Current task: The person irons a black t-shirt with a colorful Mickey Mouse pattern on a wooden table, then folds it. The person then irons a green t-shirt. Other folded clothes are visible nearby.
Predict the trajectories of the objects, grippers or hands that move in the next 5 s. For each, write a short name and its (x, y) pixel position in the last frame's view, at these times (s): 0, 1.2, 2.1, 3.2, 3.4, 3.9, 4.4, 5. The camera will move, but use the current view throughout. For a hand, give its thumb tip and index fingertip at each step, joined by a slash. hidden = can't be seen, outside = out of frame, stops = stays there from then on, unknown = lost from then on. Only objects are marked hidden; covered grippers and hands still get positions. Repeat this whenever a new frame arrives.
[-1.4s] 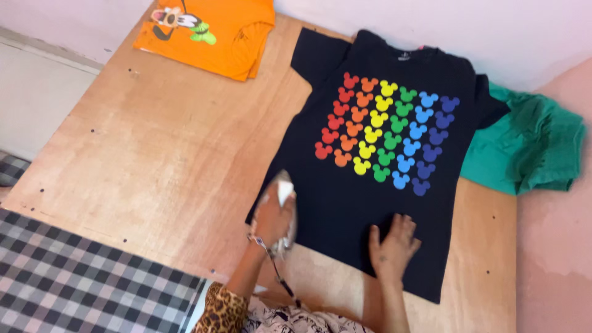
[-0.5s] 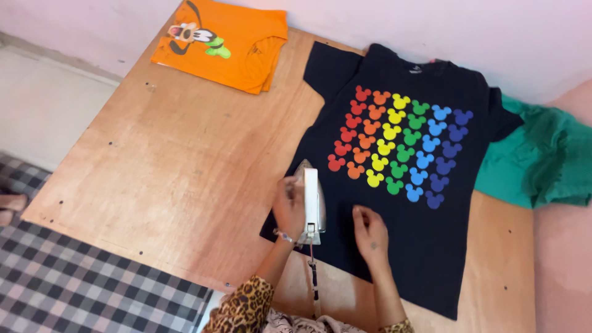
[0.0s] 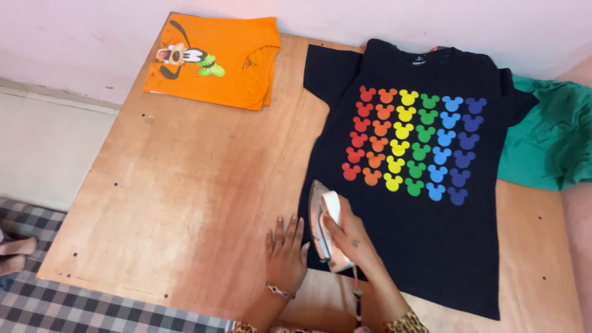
white clothes iron: (329, 227) (323, 173) (400, 256) (388, 261) (374, 258) (406, 260) (394, 256) (520, 280)
left hand: (306, 245)/(299, 220) (290, 259)/(302, 247) (295, 264)/(292, 261) (365, 242)/(363, 216) (359, 239)/(355, 215) (322, 238)/(309, 213) (313, 235)/(309, 211) (310, 233)/(306, 210)
right hand: (327, 216)/(335, 195) (318, 153)/(326, 148) (399, 236)/(406, 231) (380, 247)/(386, 234) (366, 242)/(374, 225) (408, 246)/(413, 241) (393, 240)/(404, 230) (539, 263)/(527, 263)

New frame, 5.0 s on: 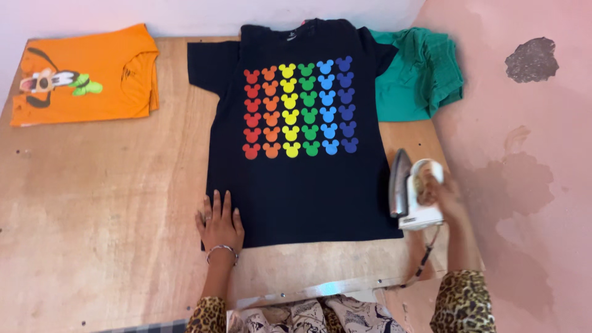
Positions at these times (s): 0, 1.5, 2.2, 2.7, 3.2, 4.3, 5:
white clothes iron: (416, 192) (433, 193) (433, 193) (433, 193) (434, 190) (378, 247) (398, 259)
black t-shirt with rainbow Mickey Mouse print: (301, 125) (301, 171) (300, 214) stops
left hand: (236, 210)/(227, 191) (206, 302)/(210, 297) (210, 222)/(207, 211) (197, 141)/(177, 133) (335, 241)/(327, 221) (348, 271)/(336, 239) (386, 313)/(383, 298)
right hand: (427, 174)/(422, 177) (384, 294)/(382, 289) (351, 235)/(353, 228) (351, 220)/(358, 202) (450, 194)/(450, 197) (376, 233)/(381, 237) (402, 250)/(401, 255)

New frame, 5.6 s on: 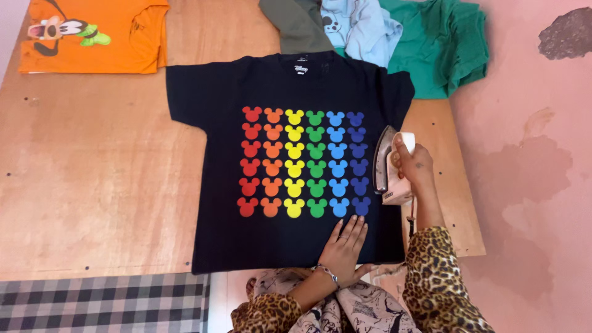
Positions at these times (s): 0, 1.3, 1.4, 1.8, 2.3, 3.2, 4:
white clothes iron: (393, 166) (227, 217) (219, 218) (286, 206) (211, 181) (242, 175) (336, 220)
left hand: (371, 265)/(362, 224) (229, 198)/(215, 196) (220, 199)/(209, 192) (301, 188)/(284, 167) (207, 154)/(203, 155) (242, 150)/(236, 152) (366, 216)/(360, 192)
right hand: (397, 140)/(400, 159) (364, 208)/(380, 189) (363, 207)/(380, 188) (304, 189)/(313, 170) (297, 191)/(312, 168) (291, 179)/(305, 155) (379, 186)/(388, 169)

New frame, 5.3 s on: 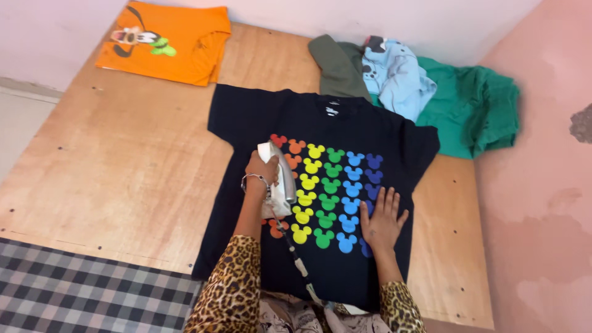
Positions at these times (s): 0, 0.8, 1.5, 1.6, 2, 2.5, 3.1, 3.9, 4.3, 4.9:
white clothes iron: (277, 180) (325, 257) (168, 215) (160, 204) (143, 196) (141, 187) stops
black t-shirt with rainbow Mickey Mouse print: (315, 209) (315, 209) (315, 209) (315, 209) (315, 209) (319, 218) (312, 242) (310, 241) (315, 244) (315, 244)
left hand: (279, 159)/(269, 158) (354, 258)/(337, 234) (154, 195)/(157, 194) (139, 184)/(144, 185) (115, 184)/(106, 185) (228, 252)/(222, 236) (216, 285)/(218, 279) (293, 232)/(280, 204) (295, 234)/(282, 206) (224, 153)/(208, 135)
right hand: (364, 203)/(386, 189) (377, 236)/(395, 220) (374, 252)/(399, 242) (373, 254)/(397, 245) (373, 258)/(397, 249) (371, 264)/(396, 251) (384, 292)/(395, 290) (418, 203)/(428, 199) (477, 224)/(492, 223) (431, 214)/(448, 196)

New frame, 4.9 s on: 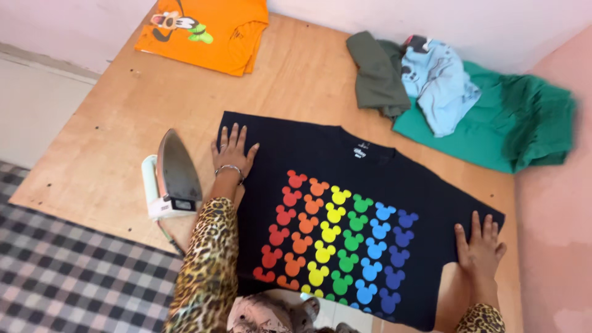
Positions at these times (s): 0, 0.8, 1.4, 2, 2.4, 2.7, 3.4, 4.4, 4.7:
white clothes iron: (172, 178) (186, 175) (275, 183) (250, 153) (249, 141) (306, 165) (315, 160) (357, 182) (391, 191)
left hand: (257, 145)/(243, 126) (171, 182)/(161, 186) (285, 173)/(275, 166) (251, 140)/(239, 136) (254, 126)/(242, 118) (316, 157)/(308, 147) (325, 149)/(319, 140) (360, 182)/(366, 173) (404, 188)/(402, 176)
right hand: (460, 227)/(480, 211) (310, 241)/(325, 226) (312, 178)/(324, 163) (314, 172)/(329, 153) (313, 174)/(327, 156) (344, 165)/(350, 156) (361, 173)/(371, 156) (424, 193)/(432, 174) (448, 201)/(456, 184)

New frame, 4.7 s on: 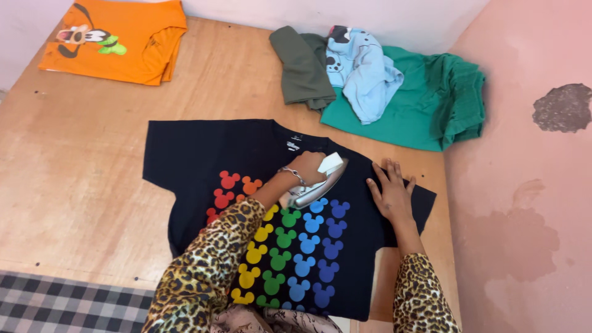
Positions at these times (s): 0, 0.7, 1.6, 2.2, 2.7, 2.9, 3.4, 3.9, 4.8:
white clothes iron: (316, 181) (343, 183) (363, 186) (404, 207) (399, 219) (377, 201) (386, 228) (352, 273) (157, 245)
left hand: (324, 176)/(323, 164) (370, 163)/(350, 161) (389, 174)/(370, 154) (431, 199)/(428, 187) (419, 215)/(407, 193) (398, 188)/(389, 166) (420, 217)/(411, 207) (380, 277)/(367, 245) (158, 226)/(147, 217)
right hand: (370, 180)/(377, 162) (384, 182)/(391, 164) (431, 184)/(437, 182) (440, 216)/(452, 205) (443, 216)/(441, 203) (413, 209)/(416, 194) (414, 215)/(418, 195) (406, 208)/(406, 192) (329, 233)/(348, 217)

